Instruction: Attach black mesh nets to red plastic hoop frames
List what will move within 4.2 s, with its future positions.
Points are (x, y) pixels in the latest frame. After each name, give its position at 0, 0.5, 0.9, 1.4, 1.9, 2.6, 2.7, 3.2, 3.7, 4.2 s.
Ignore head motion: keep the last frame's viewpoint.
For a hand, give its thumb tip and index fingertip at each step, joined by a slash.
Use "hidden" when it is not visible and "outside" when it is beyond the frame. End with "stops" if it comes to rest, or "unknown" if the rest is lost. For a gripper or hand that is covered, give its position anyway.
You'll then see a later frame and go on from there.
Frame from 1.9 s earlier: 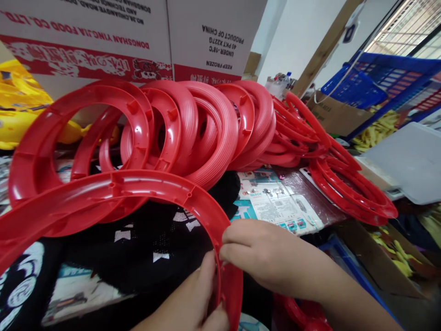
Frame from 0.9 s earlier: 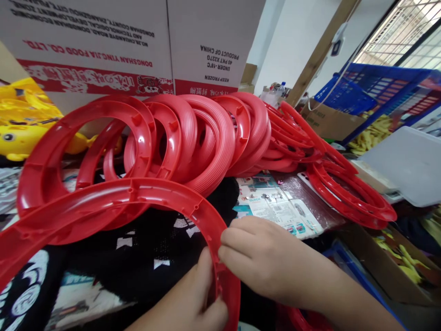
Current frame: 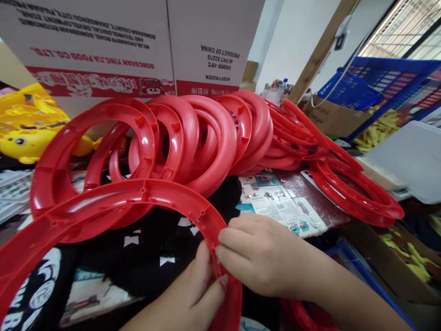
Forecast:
large red plastic hoop frame: (145, 192) (157, 195) (160, 198) (159, 202) (161, 203) (161, 201) (160, 201) (162, 201) stops
left hand: (227, 267)/(229, 237) (226, 287)/(233, 261) (229, 288)/(234, 255) (229, 264)/(223, 244) (230, 268)/(225, 243) (227, 269)/(227, 251) (227, 268)/(227, 249) (227, 272)/(230, 252) (229, 269)/(233, 253) (231, 273)/(234, 252)
right hand: (222, 249)/(233, 258) (223, 251)/(225, 257) (227, 251)/(219, 260) (221, 260)/(223, 263) (222, 268)/(222, 272) (225, 261)/(225, 264) (225, 260)/(225, 263) (225, 259)/(226, 262) (226, 256)/(230, 260) (226, 255)/(229, 259)

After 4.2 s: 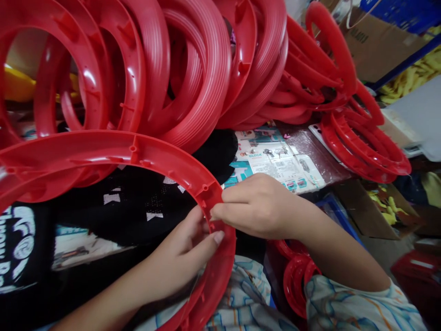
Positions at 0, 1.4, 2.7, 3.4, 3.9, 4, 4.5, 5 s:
left hand: (225, 227)/(229, 208) (204, 296)/(232, 235) (209, 284)/(225, 264) (216, 277)/(233, 234) (215, 270)/(230, 234) (212, 271)/(231, 235) (187, 311)/(222, 230) (210, 290)/(217, 218)
right hand: (219, 211)/(224, 214) (218, 208)/(218, 210) (220, 213)/(223, 213) (225, 248)/(230, 250) (223, 251)/(211, 257) (223, 252)/(212, 257) (222, 251)/(210, 255) (226, 246)/(213, 248)

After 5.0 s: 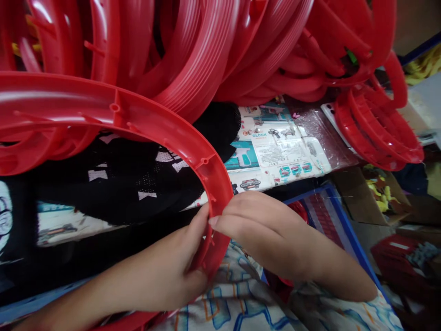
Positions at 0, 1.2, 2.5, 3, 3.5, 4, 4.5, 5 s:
large red plastic hoop frame: (115, 108) (109, 109) (120, 111) (116, 111) (132, 117) (130, 114) stops
left hand: (209, 269)/(218, 200) (219, 228)/(225, 200) (218, 227)/(227, 194) (209, 234)/(217, 203) (212, 232)/(222, 208) (222, 233)/(233, 210) (220, 235)/(232, 198) (219, 229)/(228, 204)
right hand: (228, 230)/(213, 231) (218, 215)/(213, 218) (219, 191)/(214, 197) (213, 189)/(208, 193) (218, 187)/(240, 206) unknown

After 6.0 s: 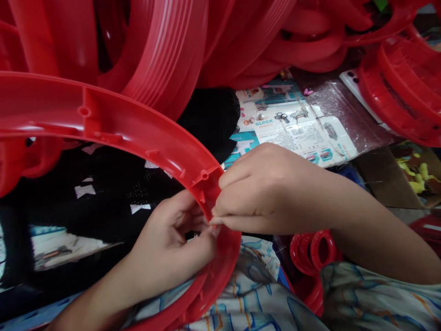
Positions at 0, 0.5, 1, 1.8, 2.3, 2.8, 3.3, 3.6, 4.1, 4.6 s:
large red plastic hoop frame: (85, 111) (100, 114) (121, 120) (114, 118) (114, 128) (118, 132) (118, 131) (127, 137) (135, 136) (140, 136)
thin copper light wire: hidden hidden hidden hidden (254, 221) (253, 226) (252, 219) (252, 215) (253, 211) (270, 215)
left hand: (219, 222)/(227, 215) (225, 229)/(222, 222) (223, 226)/(232, 213) (227, 236)/(235, 211) (228, 238)/(226, 215) (227, 242)/(226, 225) (227, 251)/(232, 229) (222, 251)/(235, 228) (223, 255)/(231, 235) (222, 255)/(222, 205)

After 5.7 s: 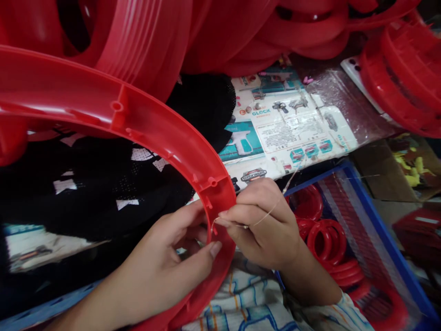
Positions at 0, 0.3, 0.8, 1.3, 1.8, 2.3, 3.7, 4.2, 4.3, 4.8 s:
large red plastic hoop frame: (117, 107) (117, 106) (112, 107) (93, 107) (114, 112) (136, 115) (98, 114) (105, 116) (108, 117) (127, 114)
thin copper light wire: (269, 213) (271, 212) (292, 228) (298, 274) (297, 260) (274, 231) (263, 208) (264, 215) (273, 212) (263, 181)
left hand: (222, 240)/(232, 212) (219, 255)/(236, 220) (214, 260)/(236, 228) (215, 247)/(203, 190) (216, 245)/(207, 194) (215, 243)/(215, 204) (203, 259)/(208, 256) (195, 254)/(211, 253) (200, 258)/(214, 253) (209, 252)/(211, 260)
right hand: (223, 215)/(221, 220) (223, 216)/(222, 220) (230, 230)/(227, 230) (237, 230)/(234, 234) (232, 223)/(226, 224) (213, 219)/(216, 227) (208, 207)/(212, 208) (209, 211)/(209, 212) (206, 205)/(202, 208) (197, 179)/(198, 181)

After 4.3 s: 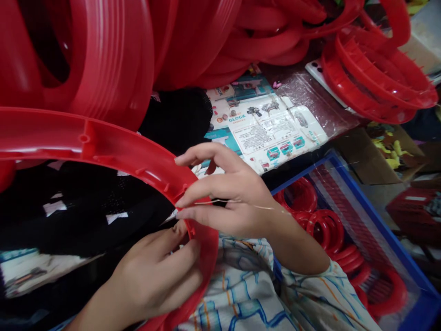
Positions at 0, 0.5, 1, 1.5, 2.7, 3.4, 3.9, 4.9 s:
large red plastic hoop frame: (85, 139) (103, 134) (108, 133) (108, 132) (130, 137) (114, 135) (124, 147) (123, 151)
thin copper light wire: (248, 205) (236, 179) (227, 171) (225, 170) (234, 171) (228, 175) (230, 171) (209, 200)
left hand: (188, 256)/(201, 250) (193, 248)/(198, 256) (191, 256)/(188, 238) (182, 289)/(188, 250) (185, 280)/(210, 244) (205, 189)/(191, 168) (197, 209)/(200, 180) (197, 222)/(202, 180)
right hand: (180, 205)/(178, 208) (173, 183)/(175, 185) (175, 186)/(180, 184) (175, 186)/(180, 185) (187, 189)/(193, 186) (180, 189)/(191, 186) (162, 206)/(170, 198) (148, 203)/(144, 200)

